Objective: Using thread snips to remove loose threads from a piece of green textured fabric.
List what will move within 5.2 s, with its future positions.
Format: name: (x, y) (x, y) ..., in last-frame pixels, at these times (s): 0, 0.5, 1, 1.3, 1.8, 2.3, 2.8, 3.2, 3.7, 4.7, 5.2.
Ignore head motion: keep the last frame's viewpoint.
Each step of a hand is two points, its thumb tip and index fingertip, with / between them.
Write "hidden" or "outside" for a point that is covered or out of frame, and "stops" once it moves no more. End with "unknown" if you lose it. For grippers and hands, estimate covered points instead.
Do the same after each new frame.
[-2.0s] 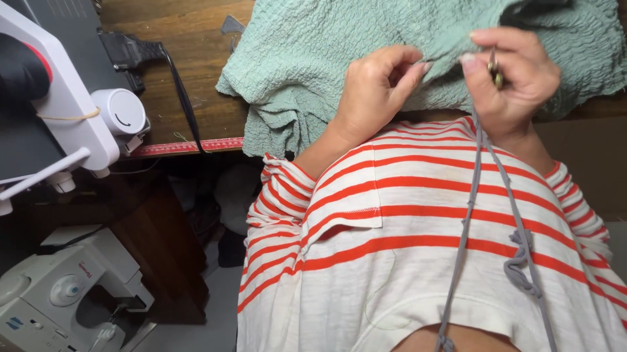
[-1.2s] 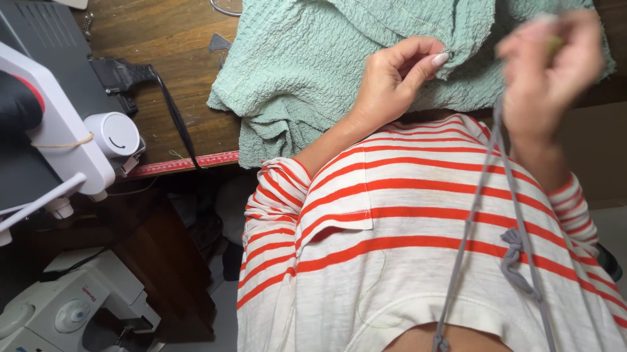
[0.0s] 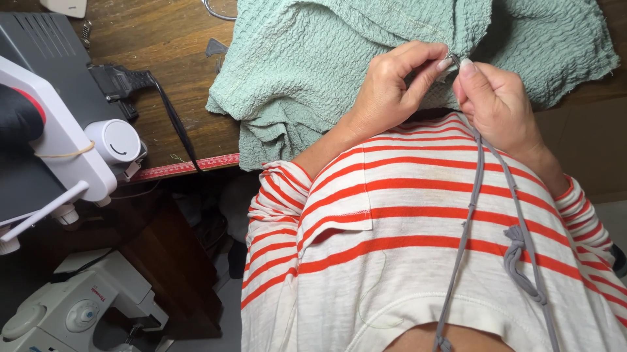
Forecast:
yellow-green thread snips: (460, 66) (464, 79) (464, 77) (458, 68) (485, 46) (507, 50) (502, 46) (477, 79) (475, 79) (470, 80) (465, 69)
left hand: (444, 65)/(448, 55) (444, 64)/(447, 59) (441, 67)/(447, 54) (440, 68)/(447, 53) (440, 67)/(441, 70) (460, 75)/(440, 74) (448, 67)/(448, 67) (448, 61)/(449, 63) (445, 62)/(447, 62) stops
right hand: (464, 64)/(463, 105) (469, 63)/(457, 104) (468, 58)/(456, 99) (462, 57)/(459, 99) (456, 45)/(472, 65) (471, 41)/(491, 69) (485, 30)/(492, 49) (491, 60)/(468, 94) (489, 61)/(467, 98) (479, 62)/(465, 100) (474, 66)/(473, 105)

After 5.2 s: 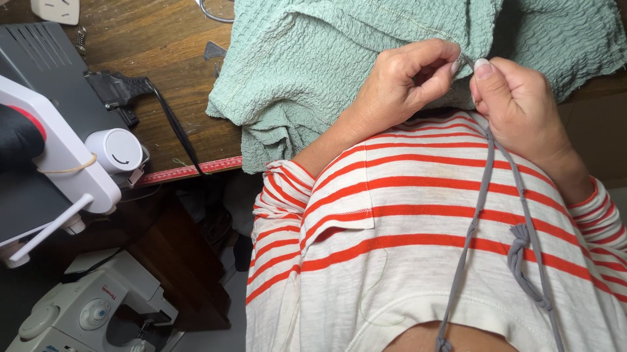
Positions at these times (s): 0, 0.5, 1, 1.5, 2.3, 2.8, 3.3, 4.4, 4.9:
green textured fabric: (377, 47) (391, 38) (408, 27) (399, 35) (390, 37) (384, 38) (381, 37) (387, 43) (406, 25)
yellow-green thread snips: (472, 66) (522, 25) (610, 10) (588, 29) (507, 70) (502, 69) (489, 49) (572, 23) (541, 59)
left hand: (451, 66)/(454, 67) (455, 72)/(446, 76) (435, 55)/(425, 66) (468, 65)/(459, 63) (459, 58)/(462, 49) (454, 58)/(460, 45) (451, 61)/(456, 42) (463, 55)/(461, 56) (459, 57)/(440, 57)
right hand: (481, 64)/(480, 104) (466, 25)/(481, 46) (538, 5)/(538, 37) (495, 25)/(497, 51) (489, 61)/(462, 100) (491, 51)/(458, 98) (479, 50)/(466, 95) (495, 21)/(509, 64) (500, 59)/(497, 61)

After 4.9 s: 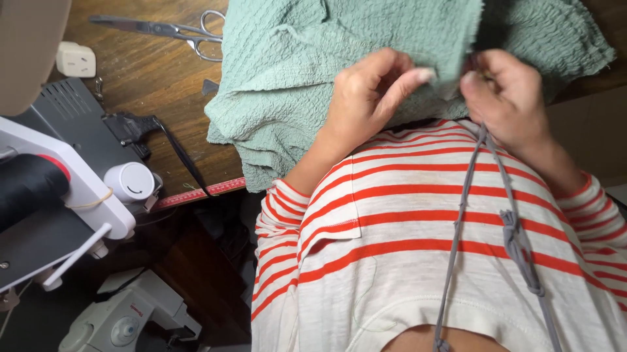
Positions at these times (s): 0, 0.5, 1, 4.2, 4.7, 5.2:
green textured fabric: (377, 47) (389, 29) (467, 65) (318, 109) (306, 81) (290, 57)
yellow-green thread snips: (485, 76) (411, 183) stops
left hand: (422, 75)/(408, 75) (423, 79)/(431, 78) (362, 133)/(362, 119) (392, 81)/(392, 63) outside outside
right hand: (474, 68)/(474, 70) outside outside (511, 97)/(526, 98) (422, 26)/(459, 31) (426, 110)/(426, 94)

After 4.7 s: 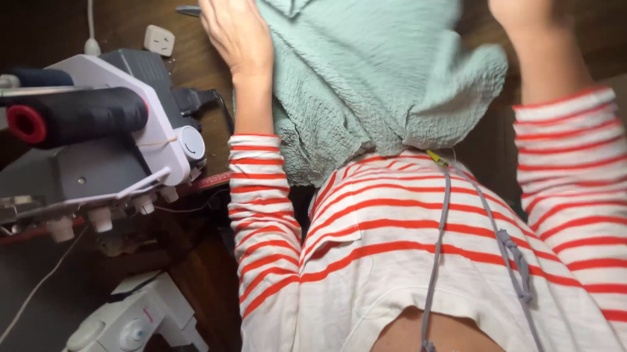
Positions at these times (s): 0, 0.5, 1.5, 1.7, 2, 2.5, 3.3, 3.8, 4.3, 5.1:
green textured fabric: (362, 68) (350, 51) (388, 64) (406, 52) (425, 6) (439, 11) (422, 16) (421, 13) (423, 6) (422, 5)
yellow-green thread snips: (435, 157) (435, 157) (435, 157) (435, 157) (453, 68) (552, 17) outside stops
left hand: (243, 4)/outside outside (397, 7)/outside outside outside outside outside outside outside outside
right hand: (458, 24)/(487, 27) (462, 90)/(462, 75) (418, 6)/outside outside (452, 45)/(452, 40) (519, 34)/(518, 9) outside outside outside outside

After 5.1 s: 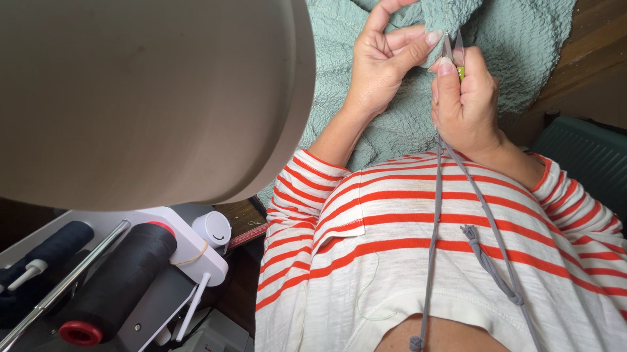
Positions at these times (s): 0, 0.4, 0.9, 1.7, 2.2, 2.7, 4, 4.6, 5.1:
yellow-green thread snips: (458, 64) (456, 70) (457, 71) (451, 77) (449, 76) (451, 74) (452, 72) (453, 73) (453, 77)
left hand: (434, 40)/(416, 6) (437, 41)/(414, 13) (439, 45)/(413, 23) (437, 41)/(420, 17) (434, 37)/(420, 15) (433, 40)/(418, 16) (438, 44)/(417, 28) (438, 45)/(417, 27) (436, 37)/(448, 37)
right hand: (446, 62)/(440, 72) (476, 48)/(435, 77) (473, 41)/(447, 89) (472, 48)/(440, 91) (471, 48)/(438, 89) (472, 47)/(439, 90) (469, 46)/(444, 89) (471, 46)/(443, 91) (469, 51)/(444, 94)

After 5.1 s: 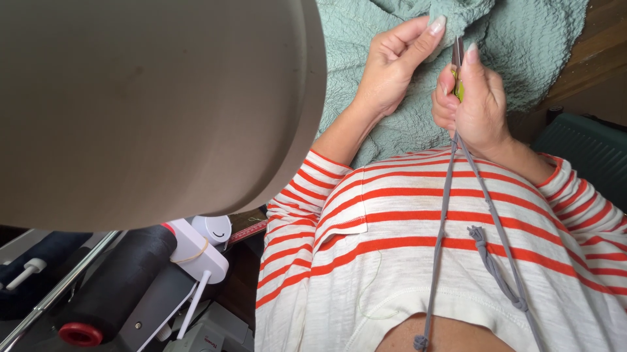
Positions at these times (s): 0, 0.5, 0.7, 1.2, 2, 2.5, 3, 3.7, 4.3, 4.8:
green textured fabric: (426, 78) (426, 79) (426, 79) (430, 79) (430, 80) (431, 80) (432, 80) (434, 82) (440, 87) (440, 86)
yellow-green thread snips: (458, 72) (459, 69) (462, 67) (462, 65) (465, 68) (466, 65) (466, 68) (469, 63) (505, 36) (505, 38)
left hand: (442, 31)/(454, 31) (443, 32)/(460, 30) (444, 34)/(460, 32) (449, 35)/(463, 39) (450, 33)/(466, 38) (452, 35)/(470, 38) (453, 35)/(467, 32) (455, 38)/(471, 30) (452, 38)/(466, 31) (460, 40)/(458, 54)
right hand: (476, 46)/(448, 90) (478, 39)/(448, 86) (478, 39)/(450, 87) (482, 38)/(453, 84) (484, 39)/(453, 86) (487, 36)/(455, 84) (483, 39)/(454, 87) (493, 34)/(461, 84) (478, 28)/(482, 38) (486, 27)/(490, 37)

